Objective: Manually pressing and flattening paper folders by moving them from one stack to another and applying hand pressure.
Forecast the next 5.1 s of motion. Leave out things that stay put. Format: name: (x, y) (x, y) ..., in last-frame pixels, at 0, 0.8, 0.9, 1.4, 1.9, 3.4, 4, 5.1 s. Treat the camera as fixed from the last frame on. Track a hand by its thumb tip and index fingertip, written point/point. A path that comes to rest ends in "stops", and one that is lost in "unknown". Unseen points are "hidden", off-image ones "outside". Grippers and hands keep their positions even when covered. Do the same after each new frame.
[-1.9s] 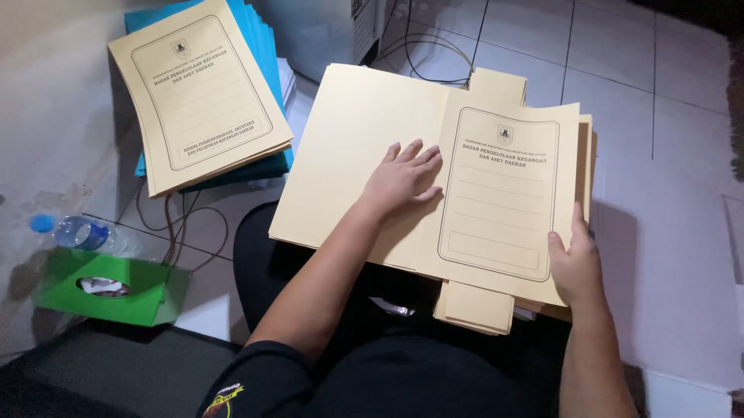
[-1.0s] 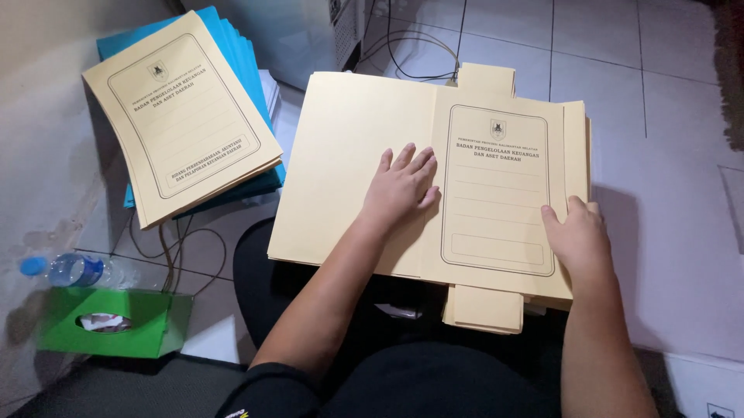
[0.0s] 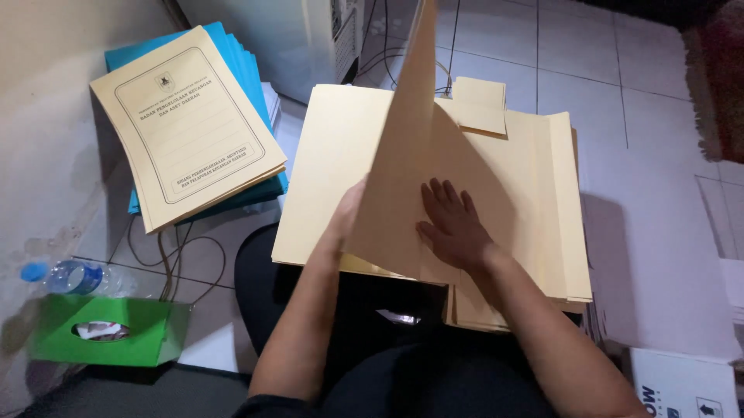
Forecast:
cream printed paper folder: (448, 192) (436, 192) (432, 186) (435, 188) (446, 190) (424, 190) (432, 195) (433, 189)
left hand: (374, 190)/(396, 176) (407, 180)/(405, 150) (408, 180)/(406, 149) (406, 171)/(403, 145) (442, 242)/(442, 210) (442, 117)/(432, 98) (454, 117)/(443, 95) (444, 125)/(439, 101)
right hand: (417, 222)/(422, 188) (418, 194)/(423, 163) (414, 156)/(422, 129) (410, 160)/(421, 131) (467, 191)/(477, 165) (526, 259)/(557, 236) (520, 126)/(537, 109) (462, 272)/(467, 218)

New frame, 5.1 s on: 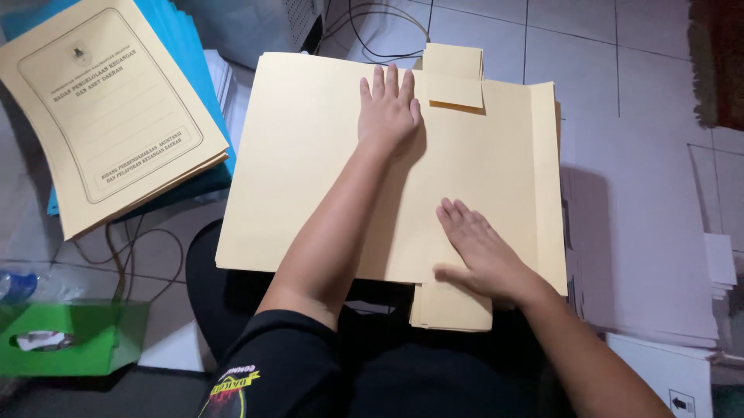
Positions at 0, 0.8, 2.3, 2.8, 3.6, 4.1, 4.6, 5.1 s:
cream printed paper folder: (401, 176) (409, 191) (407, 179) (414, 175) (426, 180) stops
cream printed paper folder: (112, 111) (112, 111) (112, 111) (112, 111) (112, 111) (114, 107) (148, 121) (260, 144)
left hand: (414, 100)/(408, 72) (404, 94)/(399, 70) (412, 80)/(398, 49) (393, 238)/(395, 199) (239, 144)/(200, 132) (221, 142)/(207, 147) (216, 138)/(215, 153) (311, 203)/(325, 177)
right hand: (434, 270)/(439, 209) (428, 77)/(444, 64) (499, 155)/(528, 128) (444, 182)/(472, 147) (339, 152)/(367, 119) (338, 151)/(366, 119) (338, 152)/(363, 119) (393, 136)/(350, 142)

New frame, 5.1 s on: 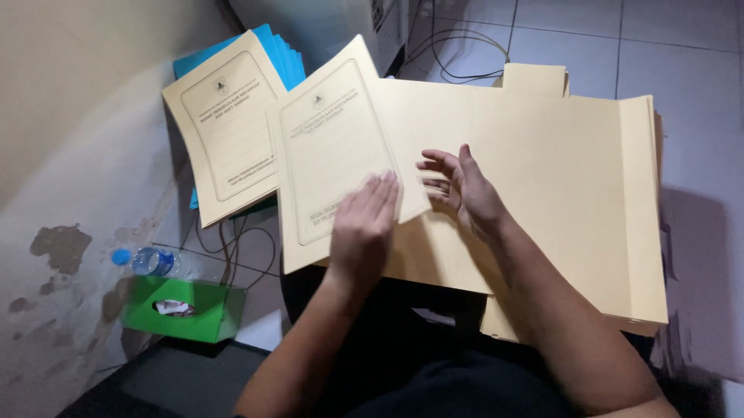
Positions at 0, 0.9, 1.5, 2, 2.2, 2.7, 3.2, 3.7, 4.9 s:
cream printed paper folder: (346, 153) (549, 197) (540, 191) (546, 177) (539, 173) (484, 195) (479, 186) (471, 186) (472, 183)
left hand: (387, 205)/(401, 182) (472, 203)/(470, 158) (469, 201)/(468, 159) (464, 186)/(471, 154) (460, 180)/(471, 154) (302, 161)/(306, 146) (483, 140)/(482, 115) (484, 146)/(479, 118) (489, 143)/(476, 111)
right hand: (465, 147)/(423, 152) (599, 243)/(623, 198) (596, 240)/(633, 202) (572, 184)/(549, 166) (488, 165)/(476, 152) (449, 229)/(461, 188) (460, 226)/(466, 195) (575, 223)/(606, 196) (557, 246)/(585, 188)

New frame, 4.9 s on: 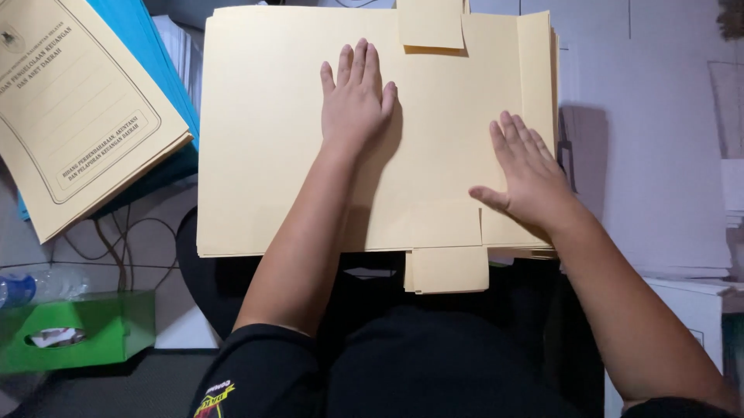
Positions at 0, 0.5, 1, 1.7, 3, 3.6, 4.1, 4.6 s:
cream printed paper folder: (378, 134) (379, 133) (377, 132) (384, 139) (389, 133) (394, 149) stops
cream printed paper folder: (60, 99) (60, 99) (60, 99) (60, 99) (60, 99) (60, 99) (54, 95) (249, 119)
left hand: (389, 83)/(370, 45) (387, 86)/(367, 49) (381, 86)/(370, 51) (376, 80)/(366, 45) (410, 167)/(409, 129) (204, 106)/(141, 86) (188, 117)/(164, 120) (353, 195)/(356, 197)
right hand: (472, 189)/(493, 122) (443, 261)/(452, 170) (388, 88)/(414, 54) (470, 46)/(505, 17) (464, 174)/(501, 127) (268, 192)/(295, 131) (270, 190)/(296, 132) (360, 128)/(322, 130)

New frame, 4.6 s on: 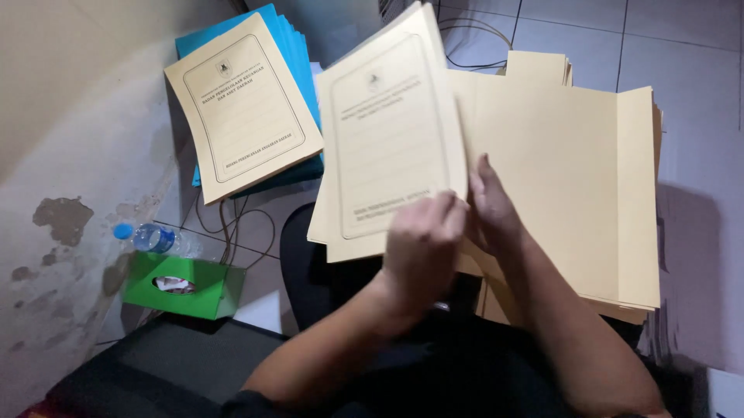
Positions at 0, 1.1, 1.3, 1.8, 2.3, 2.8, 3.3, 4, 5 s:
cream printed paper folder: (389, 137) (539, 190) (535, 190) (558, 164) (487, 178) (486, 171) (489, 174) (476, 172) (486, 165)
left hand: (456, 209)/(458, 212) (466, 199)/(469, 166) (464, 201)/(468, 165) (466, 177)/(478, 159) (307, 121)/(327, 120) (488, 124)/(488, 104) (489, 126)/(488, 104) (511, 135)/(493, 100) (511, 137)/(500, 101)
right hand: (468, 160)/(433, 158) (602, 222)/(629, 195) (589, 222)/(628, 197) (493, 172)/(494, 154) (461, 207)/(469, 170) (463, 207)/(470, 190) (563, 220)/(594, 196) (592, 111)/(610, 88) (513, 270)/(527, 198)

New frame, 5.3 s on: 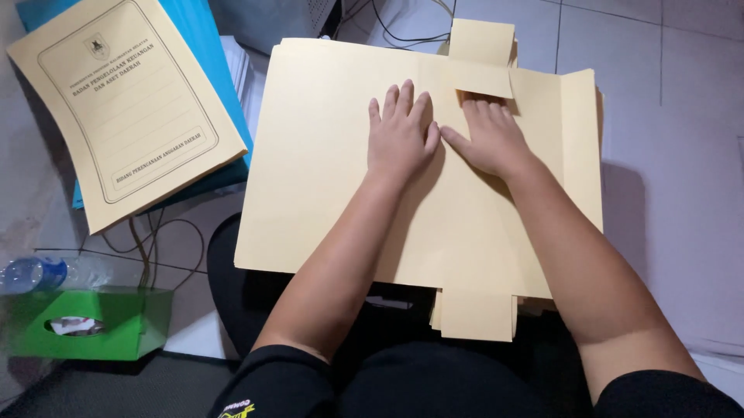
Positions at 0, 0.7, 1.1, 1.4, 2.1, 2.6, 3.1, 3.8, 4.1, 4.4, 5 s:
cream printed paper folder: (424, 172) (423, 175) (423, 175) (429, 174) (432, 176) (442, 175) stops
left hand: (434, 126)/(425, 96) (425, 119)/(420, 92) (455, 196)/(445, 156) (440, 195)/(436, 157) (440, 194)/(436, 154) (268, 136)/(259, 123) (242, 138)/(210, 127) (145, 179)/(87, 193) (144, 177)/(83, 193) (157, 173)/(112, 163) (248, 145)/(225, 146)
right hand: (445, 130)/(467, 89) (523, 114)/(556, 89) (520, 203)/(556, 169) (520, 202)/(556, 167) (512, 202)/(548, 167) (304, 229)/(336, 171) (303, 226)/(328, 170) (300, 230)/(322, 174) (301, 230)/(321, 174) (302, 230)/(324, 175) (307, 227)/(322, 170)

